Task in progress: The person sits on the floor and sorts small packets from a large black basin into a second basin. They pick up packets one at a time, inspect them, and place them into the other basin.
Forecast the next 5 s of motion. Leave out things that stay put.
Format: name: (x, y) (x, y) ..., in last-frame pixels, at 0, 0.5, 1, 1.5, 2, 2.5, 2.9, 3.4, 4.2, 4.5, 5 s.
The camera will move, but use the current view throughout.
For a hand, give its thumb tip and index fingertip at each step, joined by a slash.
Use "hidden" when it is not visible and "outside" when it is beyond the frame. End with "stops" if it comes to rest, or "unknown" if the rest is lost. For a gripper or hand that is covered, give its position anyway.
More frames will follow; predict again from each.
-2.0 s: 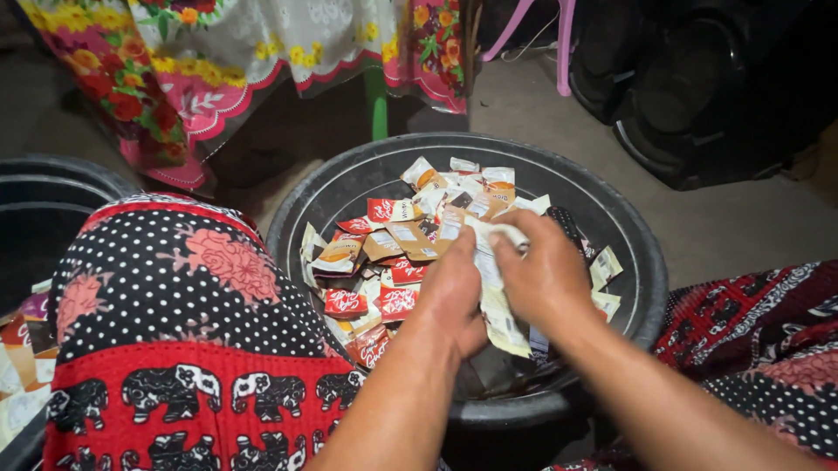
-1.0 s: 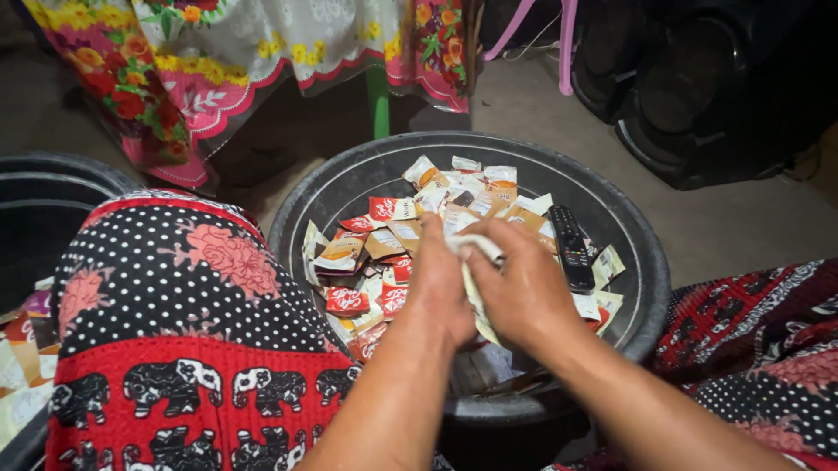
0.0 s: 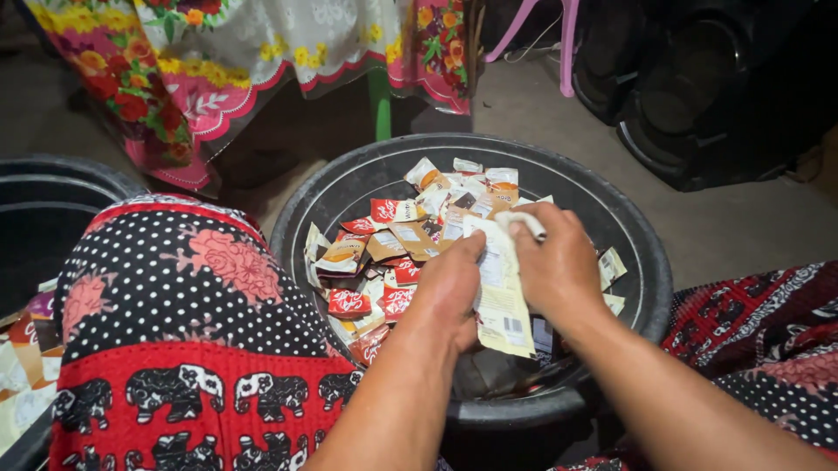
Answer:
red and cream Cafe Gusto White sachet: (499, 288) (444, 252) (476, 274) (467, 274) (450, 235) (462, 237) (481, 262) (487, 276) (502, 288) (494, 269) (447, 239)
small white wiping cloth: (522, 224) (491, 272) (486, 241) (506, 248) (475, 276) (483, 270) (496, 246) (496, 247) (511, 230) (532, 234) (473, 267)
left hand: (480, 232)/(511, 237) (408, 217)/(435, 214) (444, 219)/(481, 222) (447, 231)/(421, 233) (437, 225)/(461, 228) (444, 221)/(485, 227) (458, 218)/(509, 223) (458, 217)/(518, 229) (476, 225)/(517, 239) (466, 221)/(509, 240) (427, 227)/(472, 234)
right hand: (516, 227)/(517, 216) (483, 286)/(489, 276) (475, 248)/(472, 231) (481, 262)/(490, 237) (470, 277)/(466, 261) (480, 272)/(479, 253) (489, 255)/(490, 236) (486, 256)/(484, 233) (506, 232)/(502, 219) (529, 237)/(523, 227) (462, 270)/(453, 252)

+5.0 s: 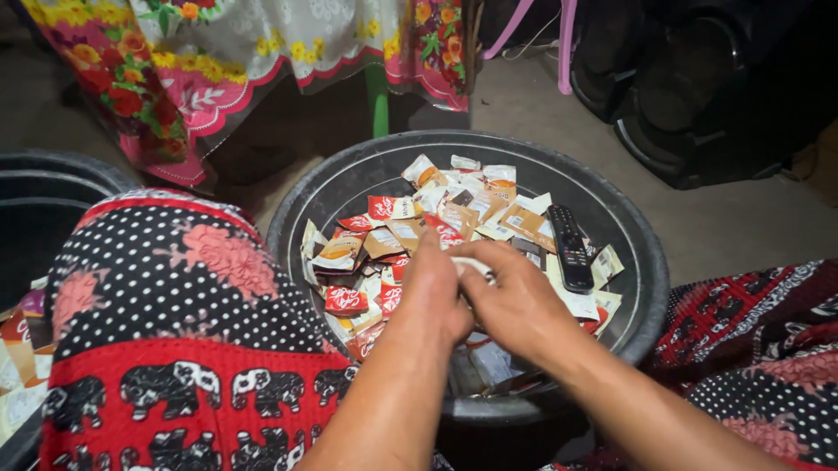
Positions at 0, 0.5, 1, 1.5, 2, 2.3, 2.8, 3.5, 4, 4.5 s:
red and cream Cafe Gusto White sachet: (445, 238) (429, 243) (458, 258) (445, 255) (343, 216) (213, 219) (84, 298) (16, 376) outside outside
small white wiping cloth: (471, 267) (480, 271) (507, 300) hidden hidden hidden hidden hidden hidden hidden
left hand: (426, 226)/(471, 233) (414, 230)/(445, 224) (429, 234)/(457, 236) (408, 243)/(432, 237) (260, 199)/(291, 178) (43, 217)/(114, 190) outside outside outside/(33, 244) (331, 232)/(355, 227)
right hand: (461, 270)/(451, 251) (475, 275)/(468, 263) (501, 252)/(496, 255) (459, 246)/(443, 245) (347, 204)/(331, 205) (188, 201)/(173, 206) (22, 279)/(23, 305) outside (151, 140)/(144, 190) (491, 195)/(447, 220)

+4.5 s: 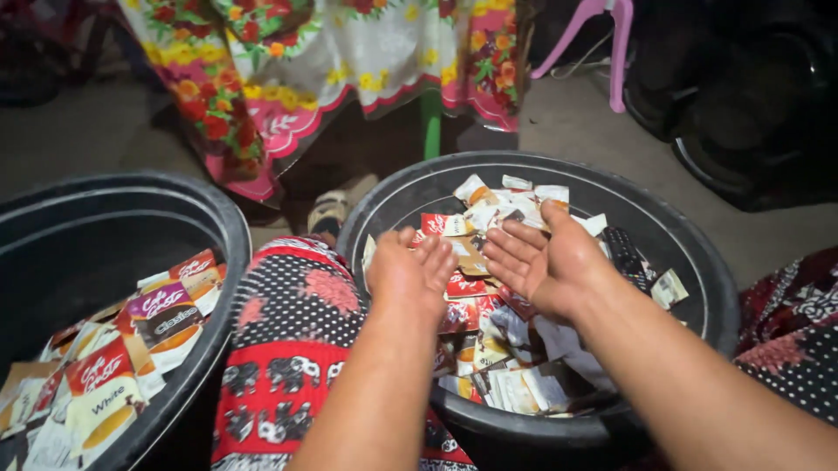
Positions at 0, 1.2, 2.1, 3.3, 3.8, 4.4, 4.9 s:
red and cream Cafe Gusto White sachet: hidden hidden (470, 287) (468, 271) (466, 261) (446, 289) (442, 276)
small white wiping cloth: hidden (511, 303) (462, 253) (448, 202) (473, 207) (432, 237) (439, 252)
left hand: (397, 231)/(414, 228) (464, 280)/(471, 290) (440, 236)/(480, 231) (436, 193)/(478, 196) (437, 191)/(477, 193) (401, 193)/(482, 211) (427, 204)/(454, 208)
right hand: (547, 203)/(502, 224) (501, 249)/(503, 248) (470, 238)/(476, 223) (463, 210)/(450, 185) (477, 219)/(462, 196) (442, 245)/(437, 224) (450, 270)/(446, 247)

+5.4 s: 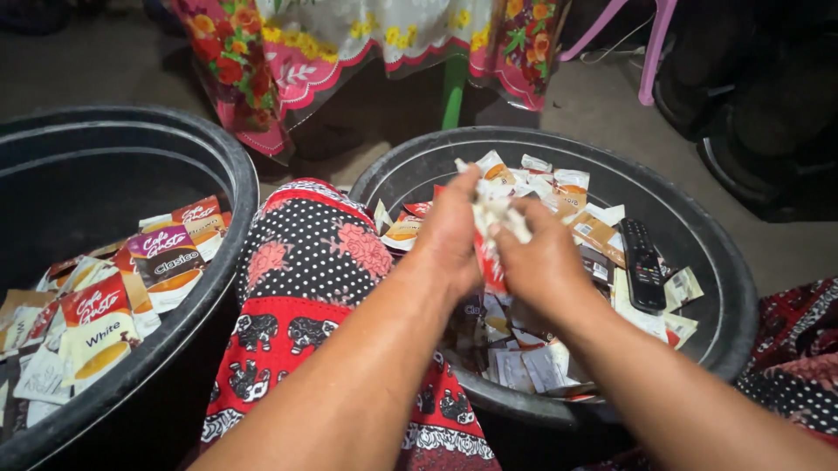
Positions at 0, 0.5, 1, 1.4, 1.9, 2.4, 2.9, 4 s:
red and cream Cafe Gusto White sachet: (486, 235) (459, 189) (490, 186) (503, 200) (506, 242) (488, 204) (475, 198) (511, 277)
small white wiping cloth: (505, 218) (476, 219) (500, 220) (536, 280) (514, 204) (497, 218) (477, 227) (527, 215)
left hand: (476, 168)/(518, 180) (450, 182)/(499, 184) (485, 183)/(529, 193) (495, 193)/(483, 197) (487, 177)/(544, 185) (476, 185)/(517, 187) (461, 187)/(503, 186) (499, 195)/(550, 222)
right hand: (497, 225)/(511, 203) (490, 236)/(481, 207) (505, 230)/(507, 208) (518, 197)/(506, 202) (507, 208)/(509, 194) (497, 223)/(496, 204) (492, 239)/(491, 218) (524, 220)/(523, 207)

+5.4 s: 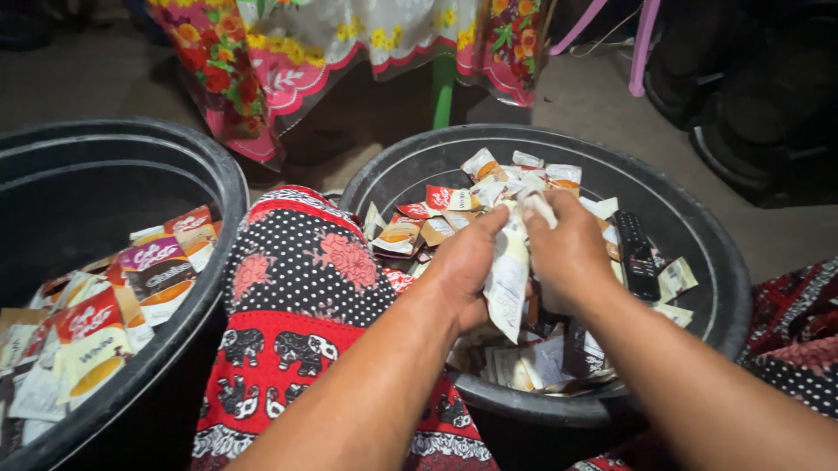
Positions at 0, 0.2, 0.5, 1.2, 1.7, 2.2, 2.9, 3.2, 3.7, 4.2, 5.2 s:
red and cream Cafe Gusto White sachet: (508, 272) (493, 272) (509, 275) (463, 219) (492, 220) (464, 221) (504, 275) (514, 328) (516, 361) (518, 342) (476, 232)
small white wiping cloth: (537, 209) (506, 230) (530, 214) (477, 254) (494, 243) (488, 262) (536, 219) (528, 245) (522, 308) (563, 283) hidden
left hand: (507, 206)/(542, 222) (490, 205)/(527, 217) (499, 213)/(535, 222) (435, 186)/(490, 195) (479, 204)/(517, 212) (449, 205)/(478, 210) (476, 209)/(443, 203) (495, 237)/(502, 248) (497, 336)/(500, 331) (487, 297)/(477, 297) (479, 225)/(504, 234)
right hand: (527, 214)/(538, 199) (503, 235)/(513, 212) (525, 225)/(531, 208) (477, 267)/(474, 249) (497, 253)/(499, 229) (484, 266)/(492, 242) (511, 230)/(520, 215) (512, 254)/(523, 241) (522, 329)/(529, 304) (547, 294)/(550, 294) (496, 255)/(493, 242)

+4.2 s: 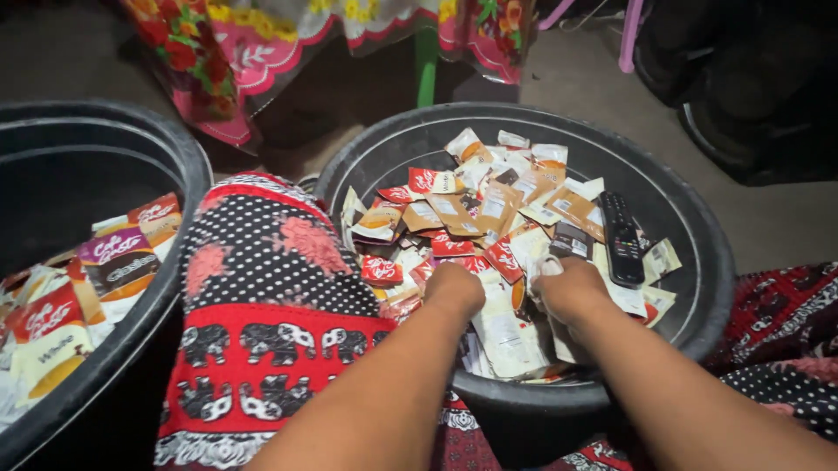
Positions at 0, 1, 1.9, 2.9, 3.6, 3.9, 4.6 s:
red and cream Cafe Gusto White sachet: (505, 330) (458, 219) (450, 200) (479, 236) (513, 293) (483, 284) (502, 262)
small white wiping cloth: (549, 270) hidden (484, 244) (511, 236) (503, 210) (475, 235) (472, 245)
left hand: (473, 285)/(463, 285) (460, 212)/(487, 220) (444, 207)/(482, 205) (455, 213)/(501, 209) (481, 217)/(529, 221) (467, 214)/(505, 221) (482, 206)/(504, 216)
right hand: (533, 281)/(536, 281) (478, 243)/(475, 230) (487, 238)/(487, 218) (496, 238)/(495, 221) (500, 218)/(495, 198) (487, 242)/(478, 224) (502, 223)/(497, 227)

